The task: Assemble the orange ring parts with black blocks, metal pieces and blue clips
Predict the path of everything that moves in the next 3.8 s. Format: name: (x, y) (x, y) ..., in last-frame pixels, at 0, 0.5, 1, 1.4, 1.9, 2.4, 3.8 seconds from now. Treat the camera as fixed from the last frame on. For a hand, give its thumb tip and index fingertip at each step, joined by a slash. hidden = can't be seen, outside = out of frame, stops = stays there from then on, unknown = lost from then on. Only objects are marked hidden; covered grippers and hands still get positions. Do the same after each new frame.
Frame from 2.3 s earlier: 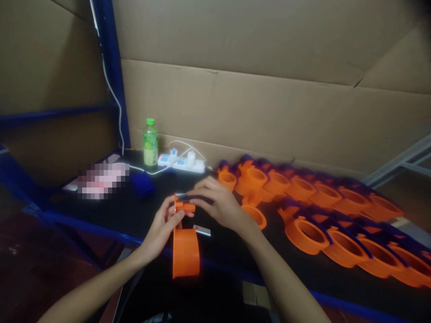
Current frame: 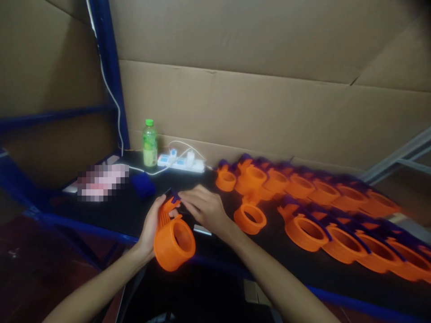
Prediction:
orange ring part: (173, 237) (173, 242) (179, 247) (179, 252) (166, 253) (158, 271) (182, 243)
small blue clip with metal piece: (174, 196) (173, 197) (175, 198) (177, 202) (164, 202) (167, 213) (166, 201)
long blue plastic clip: (143, 182) (143, 182) (143, 182) (143, 182) (143, 182) (143, 182) (190, 211)
left hand: (168, 194)/(174, 202) (170, 198)/(169, 203) (172, 199)/(171, 200) (172, 199)/(173, 204) (159, 197)/(175, 210) (157, 208)/(191, 200) (172, 198)/(180, 189)
right hand: (186, 200)/(178, 195) (185, 206)/(179, 201) (182, 205)/(180, 202) (184, 211)/(178, 204) (182, 210)/(165, 203) (148, 176)/(160, 181) (214, 224)/(204, 213)

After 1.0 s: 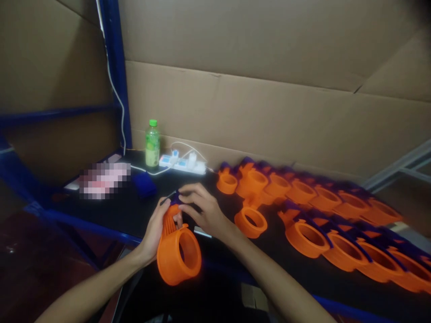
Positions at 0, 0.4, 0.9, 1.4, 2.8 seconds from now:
orange ring part: (178, 248) (178, 253) (165, 253) (157, 271) (181, 244)
small blue clip with metal piece: (175, 198) (177, 203) (164, 202) (167, 214) (166, 201)
long blue plastic clip: (144, 183) (144, 183) (144, 183) (144, 183) (191, 211)
left hand: (172, 200)/(171, 201) (172, 199)/(173, 205) (159, 197)/(176, 211) (158, 208)/(191, 201) (173, 198)/(181, 190)
right hand: (182, 206)/(181, 202) (184, 212)/(179, 205) (183, 211)/(166, 203) (148, 175)/(160, 181) (214, 226)/(204, 215)

